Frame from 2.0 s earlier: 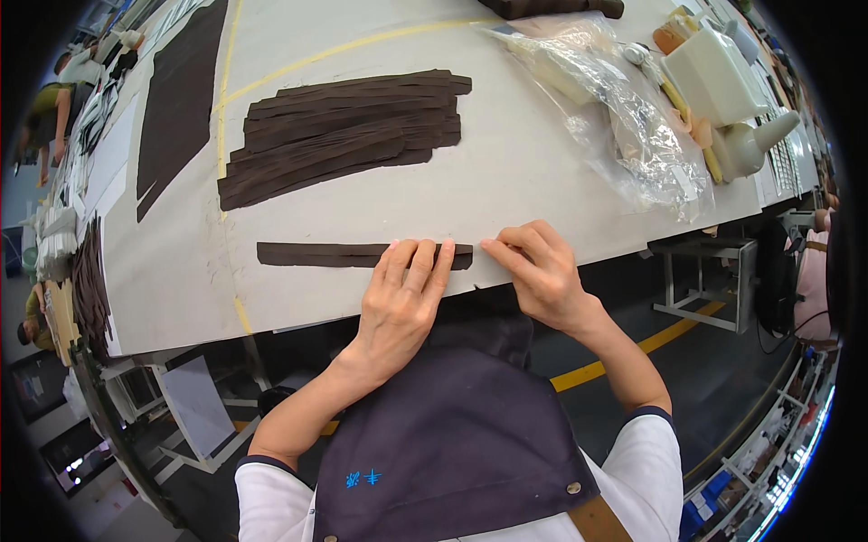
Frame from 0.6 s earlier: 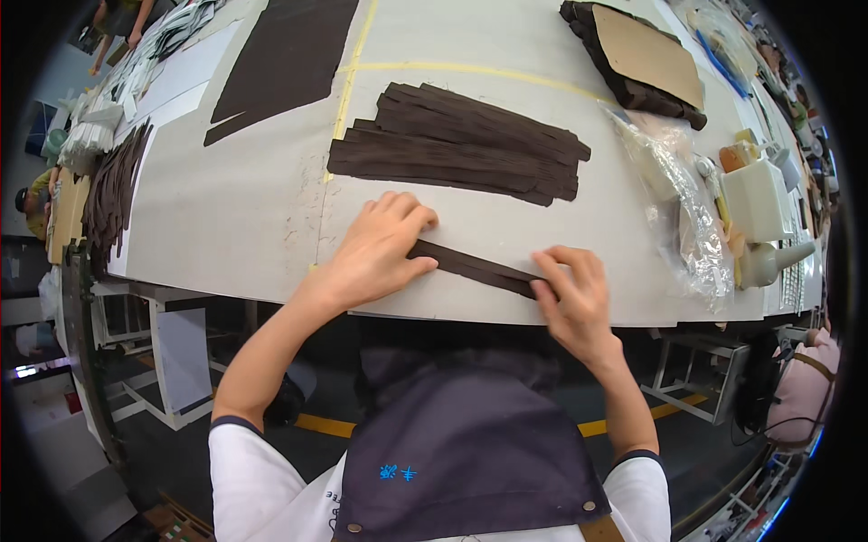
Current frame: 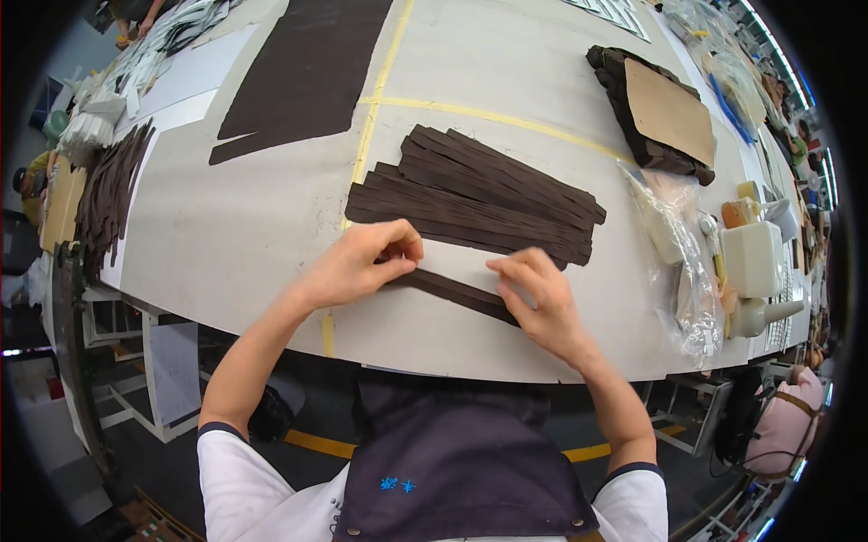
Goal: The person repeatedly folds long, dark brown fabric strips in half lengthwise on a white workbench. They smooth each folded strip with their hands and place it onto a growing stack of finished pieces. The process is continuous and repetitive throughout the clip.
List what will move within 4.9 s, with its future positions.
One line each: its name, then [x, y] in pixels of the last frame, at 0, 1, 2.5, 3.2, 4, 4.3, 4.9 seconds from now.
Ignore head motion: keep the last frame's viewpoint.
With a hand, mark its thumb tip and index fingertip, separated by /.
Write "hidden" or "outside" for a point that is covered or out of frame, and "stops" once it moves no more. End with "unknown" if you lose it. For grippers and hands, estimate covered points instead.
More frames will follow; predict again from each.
dark brown fabric strip: [454, 291] [454, 268] [460, 275] [443, 259] hidden hidden hidden
dark brown fabric strip: [277, 140] [277, 140] [277, 140] [277, 140] [280, 150] [430, 289] [472, 332]
left hand: [411, 267]/[411, 257] [395, 282]/[428, 251] [408, 282]/[434, 260] [395, 255]/[399, 235] [245, 143]/[242, 133] [443, 302]/[459, 256] [422, 325]/[437, 288]
right hand: [505, 294]/[493, 262] [397, 342]/[437, 269] [537, 329]/[570, 292] [489, 272]/[483, 254] [337, 151]/[334, 150] [502, 318]/[495, 294] [501, 349]/[502, 321]

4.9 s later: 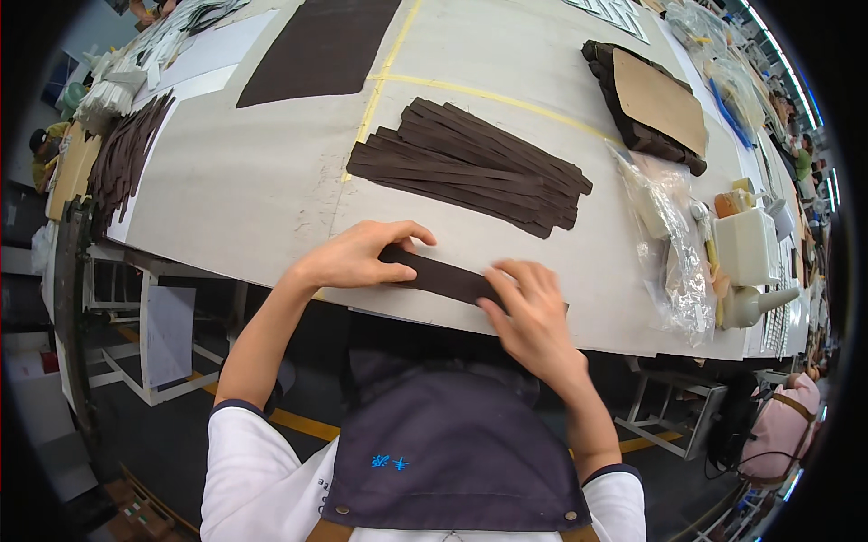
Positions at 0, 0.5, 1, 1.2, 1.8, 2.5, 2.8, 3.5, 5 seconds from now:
dark brown fabric strip: [458, 283] [464, 281] [453, 279] [453, 280] [441, 276] [455, 283] [463, 286] [482, 287] [506, 292]
left hand: [412, 276]/[428, 244] [392, 298]/[384, 263] [403, 303]/[386, 259] [398, 302]/[383, 260] [382, 287]/[383, 253] [366, 286]/[403, 252] [385, 286]/[410, 255] [419, 297]/[455, 263] [504, 326]/[534, 300]
right hand: [487, 306]/[488, 275] [400, 254]/[396, 234] [409, 266]/[393, 243] [411, 270]/[392, 244] [440, 267]/[426, 249] [522, 309]/[504, 281] [522, 310]/[502, 281] [539, 318]/[527, 291] [563, 326]/[557, 305]

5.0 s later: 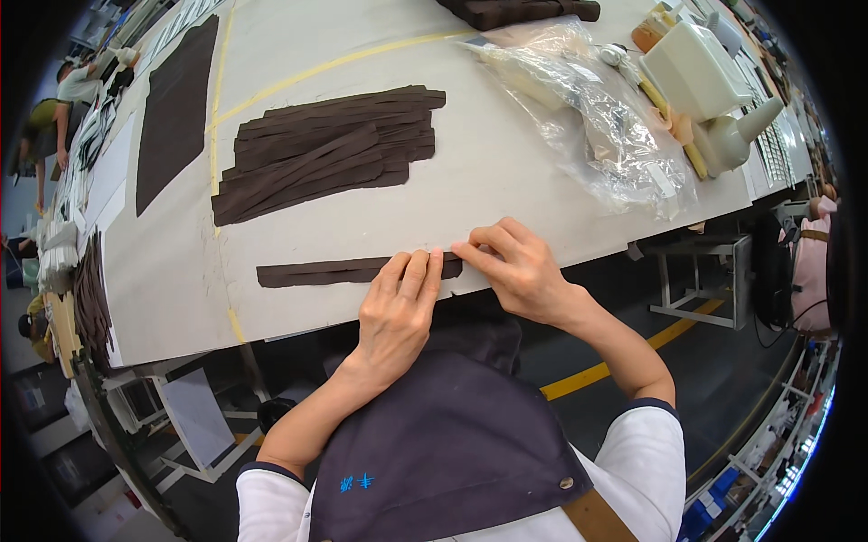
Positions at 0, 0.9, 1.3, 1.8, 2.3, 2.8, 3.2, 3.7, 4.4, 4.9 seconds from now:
left hand: [420, 291]/[434, 252] [433, 293]/[445, 254] [275, 295]/[285, 259] [348, 287]/[365, 258] [386, 289]/[391, 269] [410, 305]/[404, 277] [413, 312]/[405, 279] [441, 306]/[444, 274] [435, 309]/[442, 283] [446, 300]/[457, 273]
right hand: [489, 262]/[461, 245] [489, 276]/[460, 255] [500, 270]/[463, 254] [521, 245]/[498, 228] [448, 267]/[439, 249] [424, 258]/[418, 250] [436, 242]/[435, 222] [446, 246]/[446, 240] [483, 231]/[485, 221] [481, 213]/[484, 210]

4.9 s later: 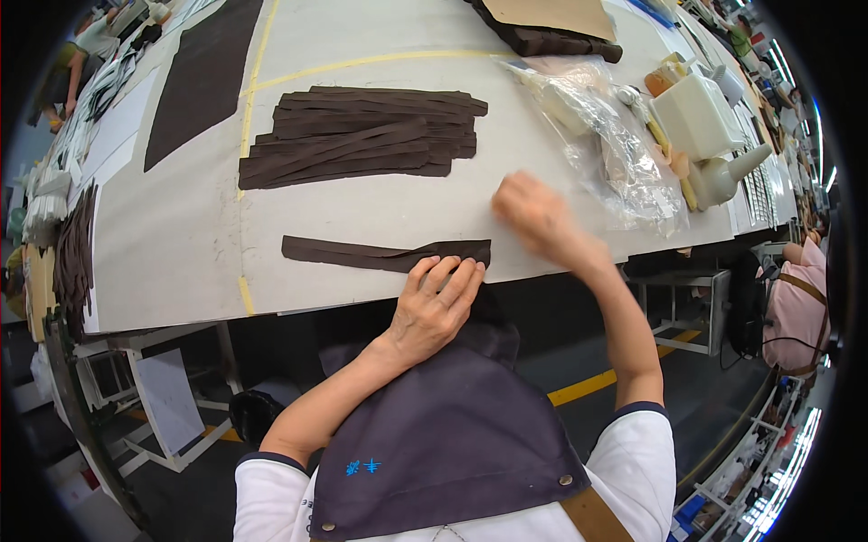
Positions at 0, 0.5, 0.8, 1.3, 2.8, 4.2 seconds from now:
left hand: [462, 293]/[479, 266] [387, 288]/[378, 248] [408, 286]/[407, 248] [422, 298]/[422, 254] [457, 305]/[470, 261] [322, 260]/[307, 224]
right hand: [505, 215]/[508, 213] [470, 259]/[464, 253] [475, 269]/[459, 249] [486, 284]/[470, 256] [493, 297]/[491, 272] [494, 276]/[456, 236]

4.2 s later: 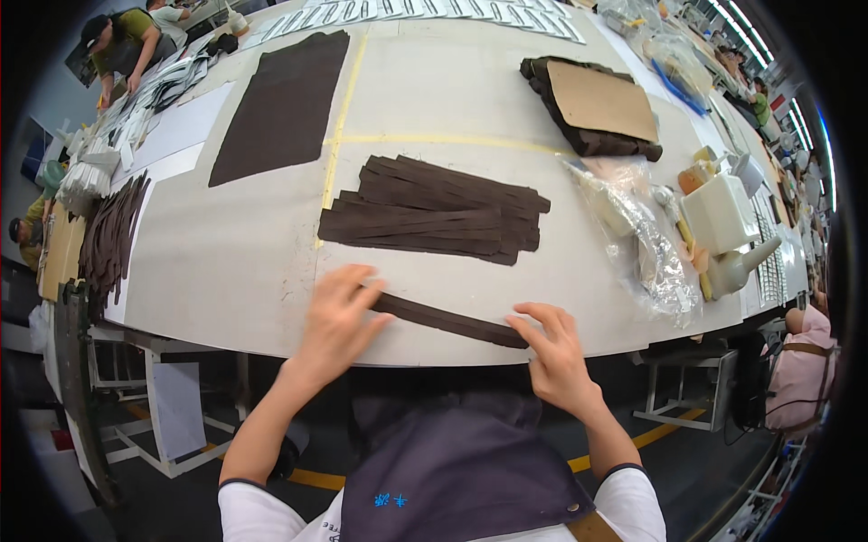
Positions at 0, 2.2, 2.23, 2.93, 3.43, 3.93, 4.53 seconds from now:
dark brown fabric strip: hidden [465, 332] [473, 336] [455, 322] [448, 319] [442, 320] [440, 321]
left hand: [387, 320]/[379, 285] [338, 286]/[334, 265] [350, 297]/[344, 275] [359, 299]/[353, 287] [390, 348]/[370, 315] [386, 348]/[364, 316] [379, 345]/[364, 313]
right hand: [537, 354]/[513, 318] [535, 339]/[533, 324] [537, 345]/[536, 329] [393, 320]/[384, 298] [382, 306]/[374, 295] [394, 318]/[369, 299] [388, 322]/[367, 299]

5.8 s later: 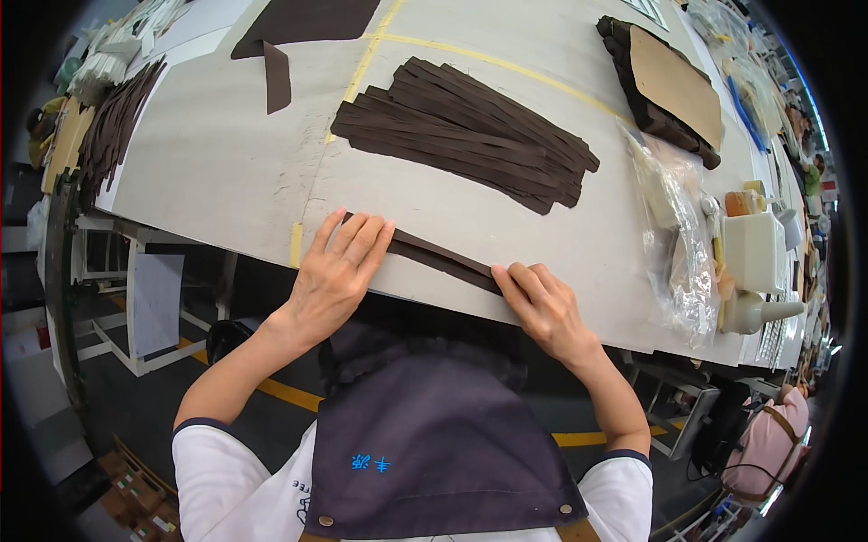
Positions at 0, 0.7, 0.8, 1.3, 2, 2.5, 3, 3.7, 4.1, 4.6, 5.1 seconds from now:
dark brown fabric strip: [441, 259] [450, 263] [451, 264] [451, 264] [486, 278] [466, 270] [463, 270] [464, 272] [456, 269] stops
left hand: [351, 261]/[390, 223] [397, 277]/[444, 242] [407, 284]/[453, 250] [451, 295]/[501, 268] [454, 288]/[497, 268] [418, 281]/[429, 243] [502, 316]/[524, 285] [511, 314]/[540, 290] [510, 316]/[540, 292] [443, 290]/[453, 254] [383, 235]/[383, 204]
right hand: [520, 299]/[501, 265] [537, 308]/[528, 277] [536, 309]/[528, 279] [533, 308]/[531, 281] [539, 309]/[543, 293] [538, 306]/[544, 289] [545, 320]/[552, 297] [544, 327]/[554, 305] [555, 333]/[559, 299] [549, 331]/[552, 296] [545, 309]/[551, 276]

